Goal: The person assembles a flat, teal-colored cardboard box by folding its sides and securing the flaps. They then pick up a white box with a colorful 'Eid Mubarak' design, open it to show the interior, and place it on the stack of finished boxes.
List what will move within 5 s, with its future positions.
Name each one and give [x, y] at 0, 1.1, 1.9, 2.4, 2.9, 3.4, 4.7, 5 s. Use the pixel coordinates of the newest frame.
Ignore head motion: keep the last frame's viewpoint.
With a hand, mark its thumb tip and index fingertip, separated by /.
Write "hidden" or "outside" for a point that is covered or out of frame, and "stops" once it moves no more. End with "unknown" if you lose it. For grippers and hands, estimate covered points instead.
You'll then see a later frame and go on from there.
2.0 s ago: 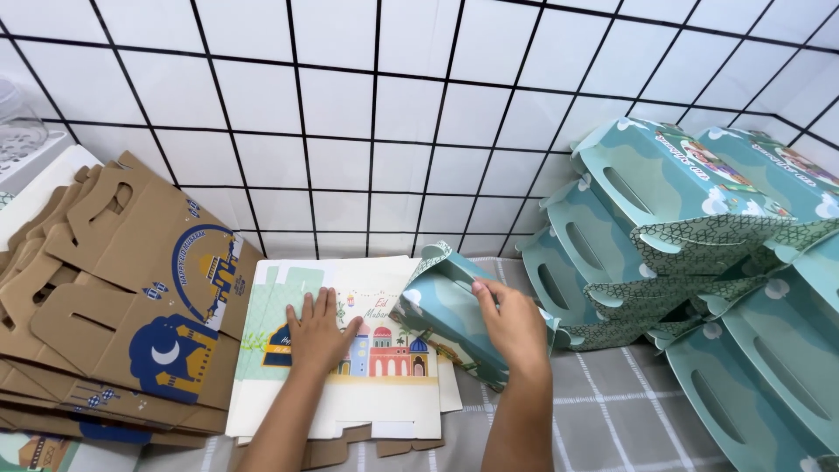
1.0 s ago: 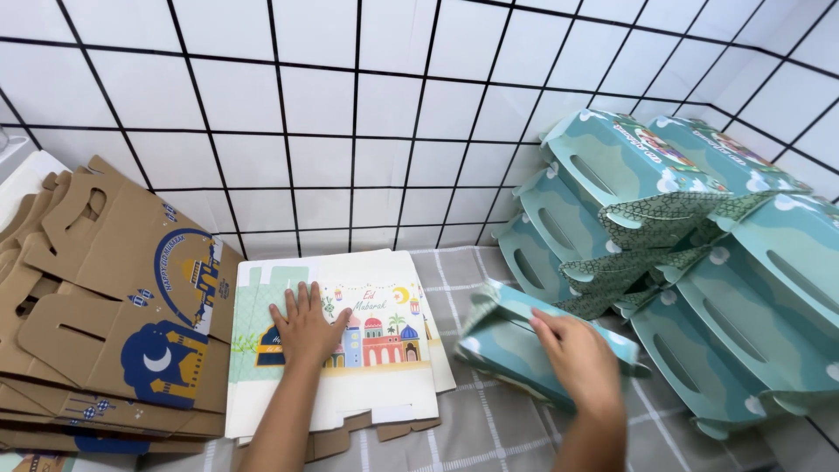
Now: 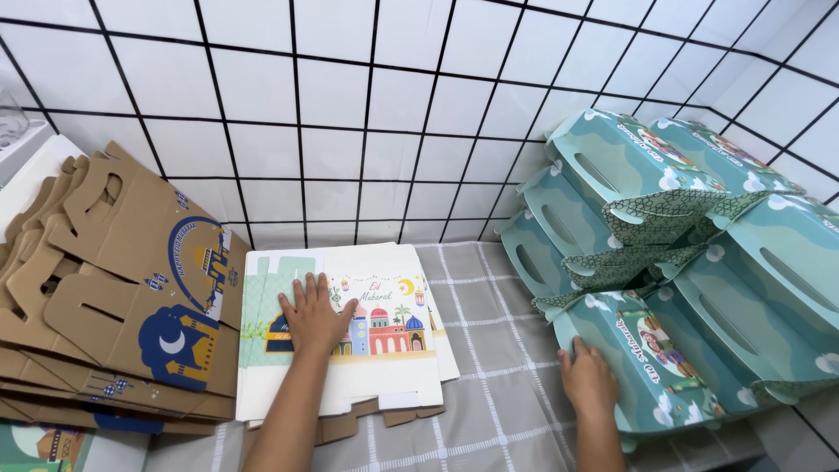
white Eid Mubarak box with mosque design: [361, 330] [361, 330] [354, 331] [360, 322] [363, 313] [367, 308] [344, 326] [334, 336]
left hand: [356, 300]/[320, 273] [350, 298]/[322, 278] [297, 339]/[273, 317] [287, 326]/[268, 306] [333, 374]/[276, 301] [339, 364]/[280, 299] [288, 348]/[285, 327] [273, 349]/[262, 306]
right hand: [564, 350]/[578, 338] [396, 351]/[427, 307] [413, 338]/[438, 311] [423, 331]/[439, 308] [443, 327]/[439, 300] [442, 334]/[437, 299] [407, 370]/[406, 316] [391, 376]/[387, 333]

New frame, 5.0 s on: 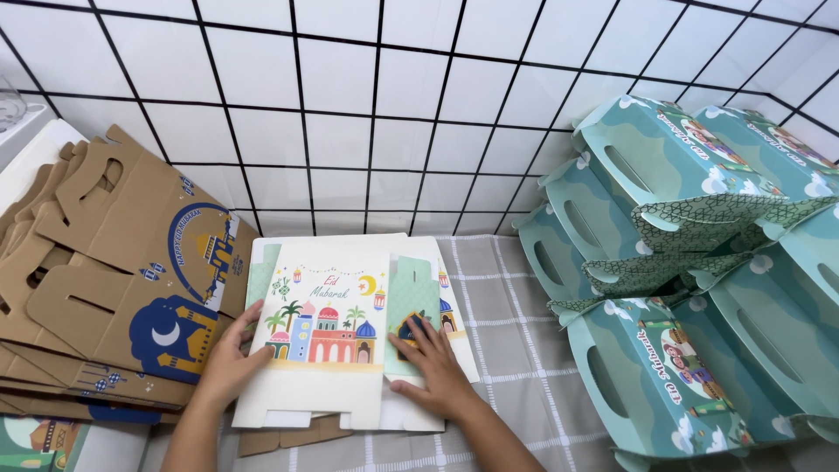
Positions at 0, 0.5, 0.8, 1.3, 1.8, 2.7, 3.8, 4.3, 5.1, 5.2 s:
white Eid Mubarak box with mosque design: [336, 334] [337, 330] [333, 323] [329, 316] [377, 300] [378, 284] [384, 281] stops
left hand: [270, 347]/[261, 302] [273, 343]/[259, 302] [269, 333]/[253, 299] [253, 331]/[267, 311] [313, 404]/[286, 297] [318, 356]/[294, 300] [332, 357]/[333, 329] [336, 349]/[309, 305] [348, 363]/[327, 346] [333, 358]/[326, 342]
right hand: [389, 383]/[389, 335] [418, 343]/[427, 311] [439, 329]/[452, 306] [416, 387]/[423, 312] [418, 365]/[434, 340] [447, 338]/[452, 299] [441, 345]/[434, 317] [418, 353]/[439, 312] stops

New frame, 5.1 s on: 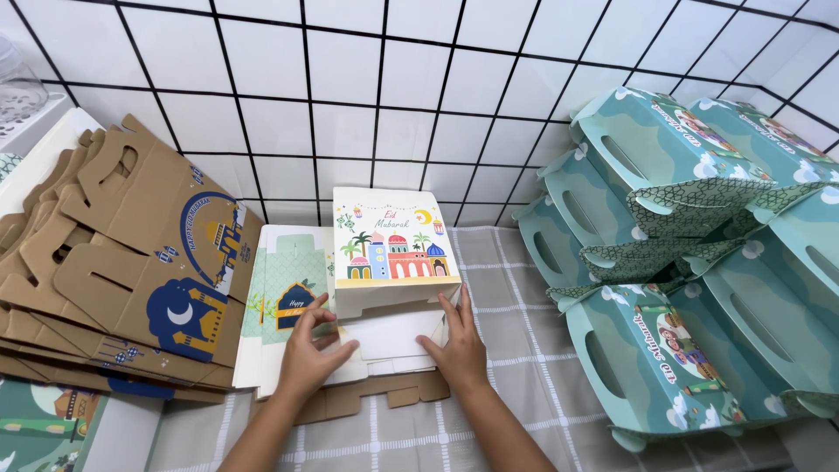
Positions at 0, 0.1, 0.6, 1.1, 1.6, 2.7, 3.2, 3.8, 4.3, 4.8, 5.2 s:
white Eid Mubarak box with mosque design: [393, 266] [392, 266] [392, 263] [392, 259] [395, 260] [391, 261] [396, 262] [398, 240] [403, 234] [406, 226] [400, 233]
left hand: [355, 343]/[334, 327] [340, 338]/[334, 323] [336, 335]/[327, 329] [329, 333]/[323, 333] [332, 333]/[327, 333] [362, 347]/[353, 306] [366, 353]/[355, 301] [375, 275]/[327, 237] [372, 269]/[347, 209] [360, 254]/[375, 223] [350, 244]/[370, 230]
right hand: [420, 339]/[440, 297] [418, 334]/[441, 297] [380, 312]/[395, 273] [365, 300]/[373, 265] [357, 300]/[370, 263] [386, 308]/[367, 293] [475, 329]/[477, 281] [431, 255]/[467, 236] [433, 241]/[483, 207] [449, 248]/[467, 236] [459, 284]/[440, 244]

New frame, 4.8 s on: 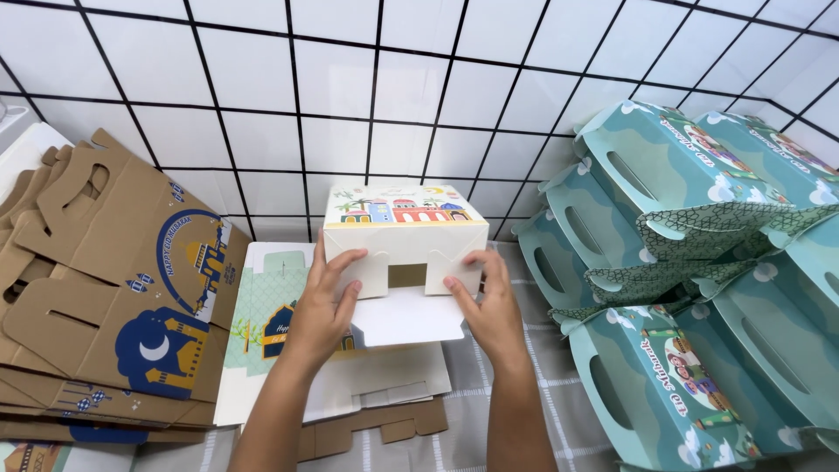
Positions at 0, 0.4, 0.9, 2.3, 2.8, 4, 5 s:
white Eid Mubarak box with mosque design: [404, 254] [397, 263] [413, 250] [408, 273] [409, 266] [416, 257] [407, 281]
left hand: [353, 286]/[370, 252] [343, 278]/[364, 259] [376, 288]/[378, 263] [379, 289]/[326, 232] [379, 282]/[327, 229] [406, 345]/[344, 229] [403, 327]/[312, 239]
right hand: [450, 278]/[469, 264] [461, 319]/[440, 274] [446, 279]/[463, 276] [432, 282]/[492, 235] [450, 262]/[485, 228] [436, 321]/[494, 240] [430, 316]/[442, 257]

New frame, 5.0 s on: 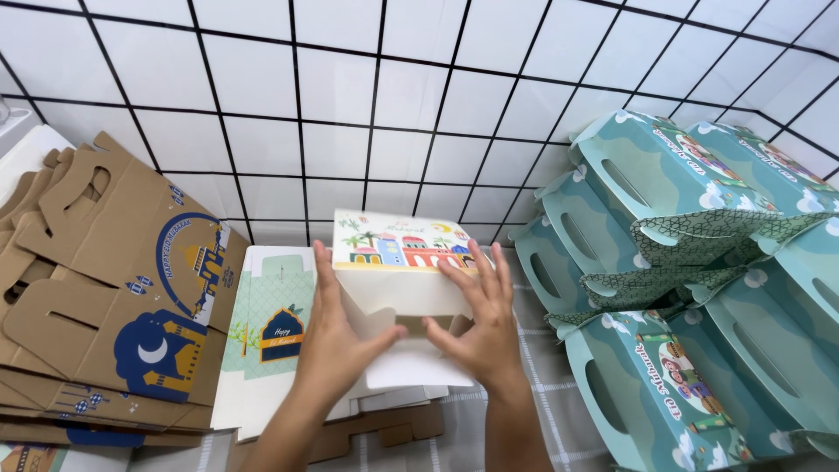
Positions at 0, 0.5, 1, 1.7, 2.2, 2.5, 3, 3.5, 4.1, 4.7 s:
white Eid Mubarak box with mosque design: [406, 286] [413, 278] [420, 277] [428, 279] [422, 276] [415, 282] [408, 282] stops
left hand: [403, 331]/[313, 243] [339, 328]/[302, 233] [341, 341]/[327, 242] [379, 306]/[334, 241] [362, 298]/[331, 236] [386, 304]/[332, 235] [386, 307]/[328, 234] [373, 306]/[294, 232] [380, 322]/[277, 232] [374, 325]/[289, 232]
right hand: [429, 321]/[442, 262] [466, 301]/[527, 240] [454, 294]/[526, 231] [460, 300]/[539, 233] [444, 343]/[536, 241] [437, 369]/[516, 242] [429, 358]/[505, 240] [421, 344]/[491, 239] [438, 337]/[500, 242] [445, 318]/[498, 239]

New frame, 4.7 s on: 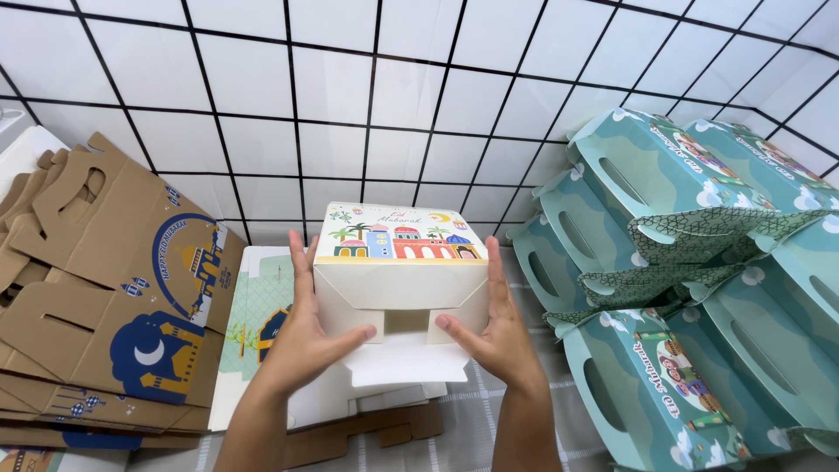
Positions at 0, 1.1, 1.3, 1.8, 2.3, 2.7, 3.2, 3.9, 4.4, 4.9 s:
white Eid Mubarak box with mosque design: [400, 278] [408, 265] [410, 267] [400, 272] [405, 272] [404, 277] [398, 272] [400, 298] [388, 325] [400, 279]
left hand: [370, 325]/[284, 232] [385, 302]/[319, 243] [387, 295]/[324, 242] [371, 290]/[294, 233] [384, 303]/[319, 228] [381, 348]/[322, 230] [376, 342]/[331, 236] [381, 354]/[353, 256] [352, 294]/[311, 279] [352, 294]/[320, 255]
right hand: [442, 318]/[495, 238] [434, 290]/[491, 246] [430, 286]/[492, 242] [426, 287]/[506, 228] [434, 285]/[503, 229] [423, 342]/[488, 236] [418, 338]/[458, 249] [420, 347]/[441, 262] [440, 296]/[471, 278] [463, 286]/[486, 258]

